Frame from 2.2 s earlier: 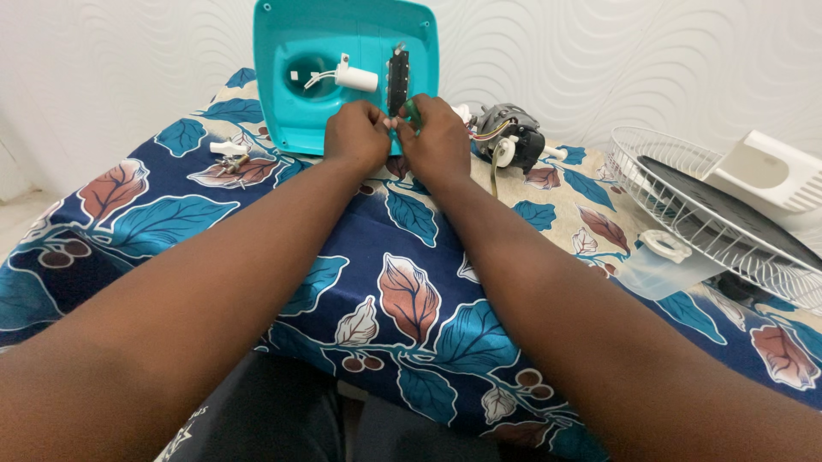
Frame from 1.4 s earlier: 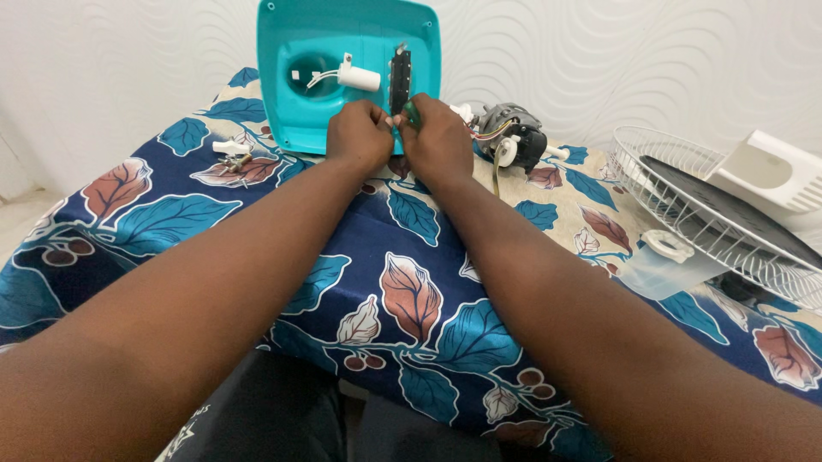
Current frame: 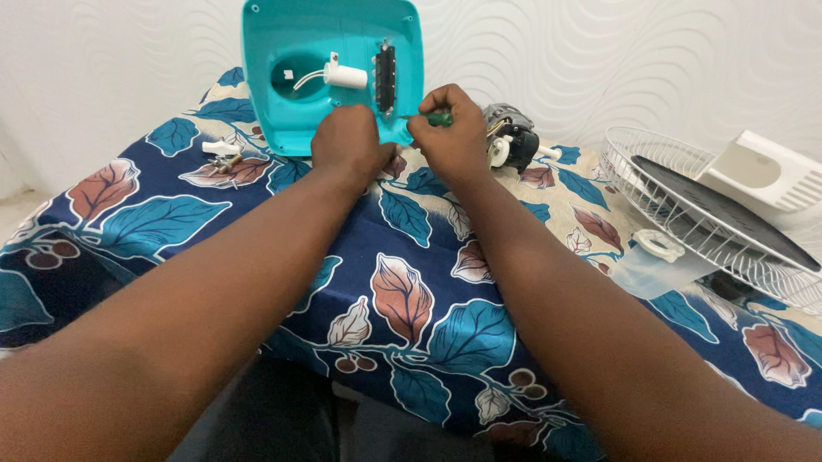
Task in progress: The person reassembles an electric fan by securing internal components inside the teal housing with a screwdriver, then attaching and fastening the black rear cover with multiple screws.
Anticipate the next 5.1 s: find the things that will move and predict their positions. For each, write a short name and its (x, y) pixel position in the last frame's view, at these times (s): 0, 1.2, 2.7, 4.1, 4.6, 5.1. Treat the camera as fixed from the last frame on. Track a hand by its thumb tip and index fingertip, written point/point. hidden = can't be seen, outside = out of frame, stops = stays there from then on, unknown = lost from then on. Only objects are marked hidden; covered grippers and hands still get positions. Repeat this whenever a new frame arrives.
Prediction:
left hand: (393, 157)/(368, 143) (387, 132)/(378, 127) stops
right hand: (416, 119)/(424, 110) (410, 120)/(417, 112) (413, 119)/(420, 111) (411, 120)/(420, 111) (403, 107)/(429, 129) (410, 113)/(416, 102)

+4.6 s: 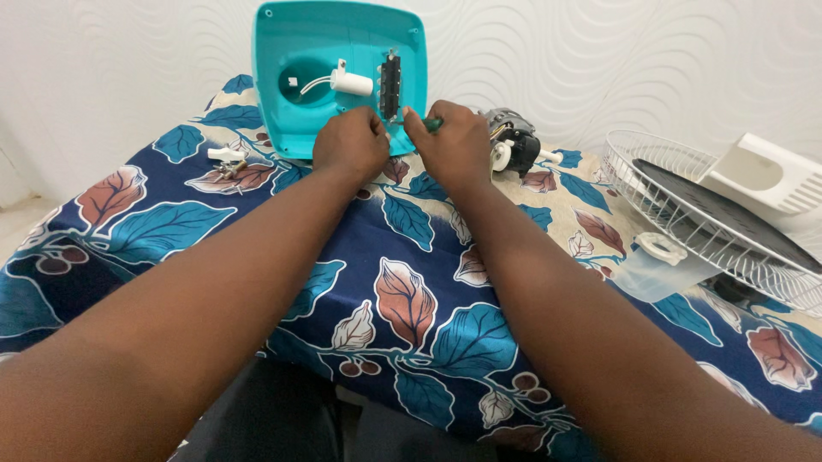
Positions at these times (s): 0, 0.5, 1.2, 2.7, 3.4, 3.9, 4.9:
green-handled screwdriver: (428, 123) (423, 113) (428, 121) (427, 116) (427, 121) (426, 121) (411, 140)
left hand: (385, 136)/(376, 136) (385, 136)/(377, 133) (383, 138)/(375, 134) (384, 149)/(378, 126) (381, 144)/(381, 128) (381, 147)/(379, 130) (402, 71)/(384, 22)
right hand: (404, 110)/(430, 133) (411, 116)/(417, 106) (406, 114)/(424, 129) (398, 109)/(416, 111) (410, 116)/(421, 119) (407, 115)/(421, 123) (394, 139)/(400, 141)

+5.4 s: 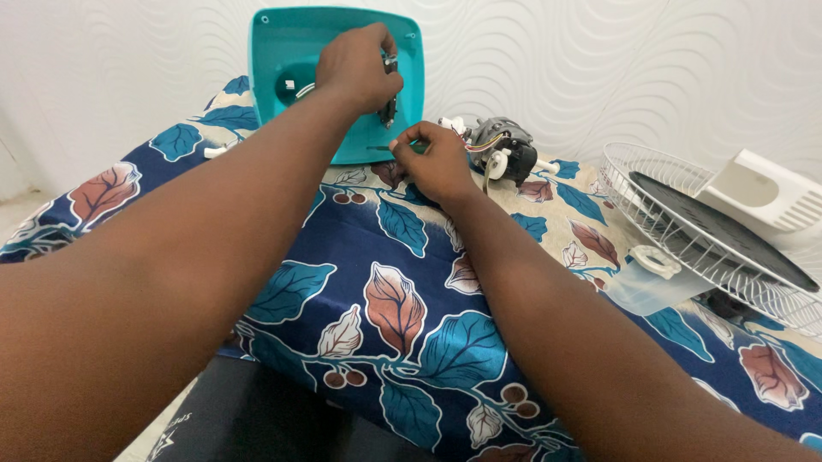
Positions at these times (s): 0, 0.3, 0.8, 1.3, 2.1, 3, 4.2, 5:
left hand: (391, 81)/(385, 52) (392, 77)/(385, 48) (389, 65)/(387, 56) (386, 57)/(387, 53) (388, 62)/(383, 56) (394, 62)/(387, 56) (388, 81)/(387, 54) (386, 92)/(380, 54)

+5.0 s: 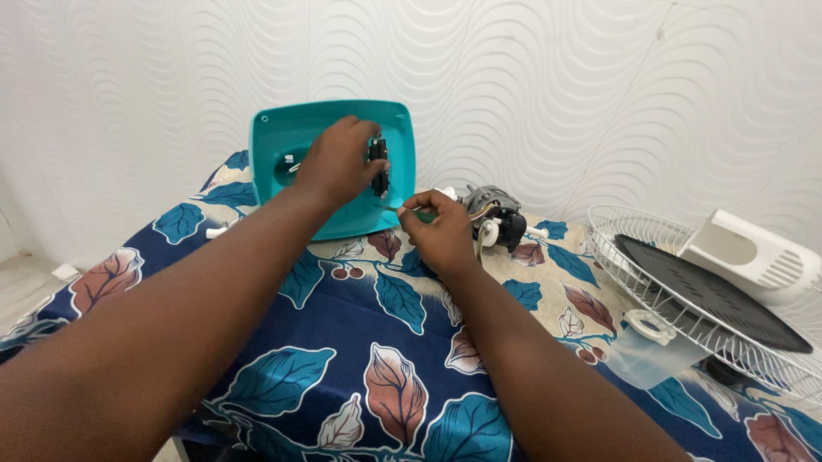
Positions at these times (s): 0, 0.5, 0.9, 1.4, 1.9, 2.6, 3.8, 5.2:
left hand: (382, 168)/(375, 134) (374, 204)/(367, 164) (376, 205)/(370, 165) (372, 208)/(382, 165) (375, 209)/(386, 171) (372, 208)/(384, 172) (364, 195)/(377, 160) (371, 193)/(385, 174)

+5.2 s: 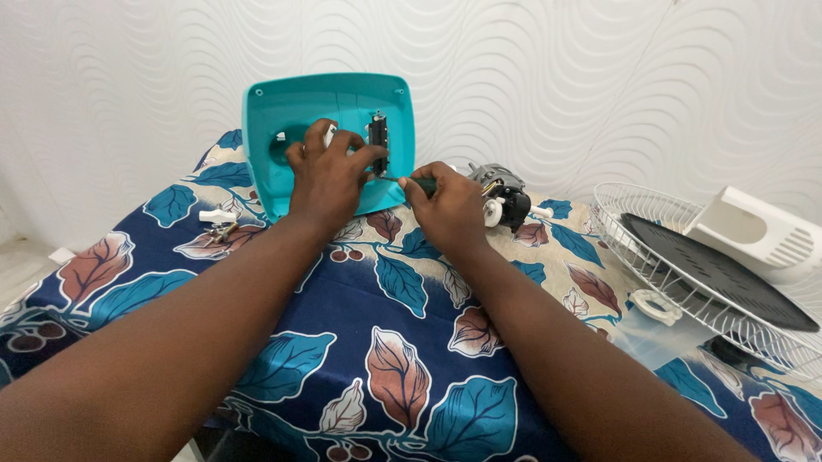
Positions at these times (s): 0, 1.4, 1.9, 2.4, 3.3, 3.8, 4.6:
green-handled screwdriver: (419, 184) (412, 179) (412, 181) (419, 179) (414, 181) (425, 156) (391, 149)
left hand: (368, 176)/(382, 156) (347, 160)/(327, 110) (346, 166)/(337, 125) (349, 166)/(340, 126) (369, 179)/(373, 130) (370, 183)/(371, 134) (369, 182)/(367, 119)
right hand: (402, 181)/(414, 183) (405, 185)/(413, 174) (402, 184)/(410, 175) (402, 169)/(409, 197) (399, 181)/(411, 178) (407, 154)/(413, 149) (390, 153)/(384, 167)

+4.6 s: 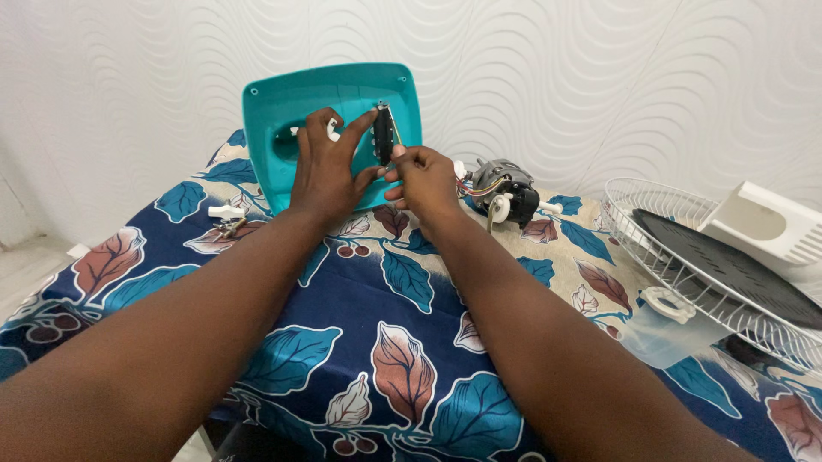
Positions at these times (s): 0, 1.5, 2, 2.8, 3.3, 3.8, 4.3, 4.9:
green-handled screwdriver: (398, 144) (425, 172) (411, 172) (410, 176) (406, 172) (400, 175) (400, 177) (400, 113)
left hand: (376, 177)/(373, 114) (380, 176)/(370, 134) (381, 176)/(368, 139) (379, 175)/(368, 140) (361, 158)/(364, 139) (357, 163)/(361, 142) (366, 157)/(363, 135) (369, 157)/(366, 133)
right hand: (397, 148)/(391, 162) (415, 179)/(423, 170) (410, 184)/(413, 172) (409, 187)/(404, 179) (400, 176)/(412, 173) (405, 168)/(418, 191) (402, 182)/(414, 186) (381, 129)/(406, 121)

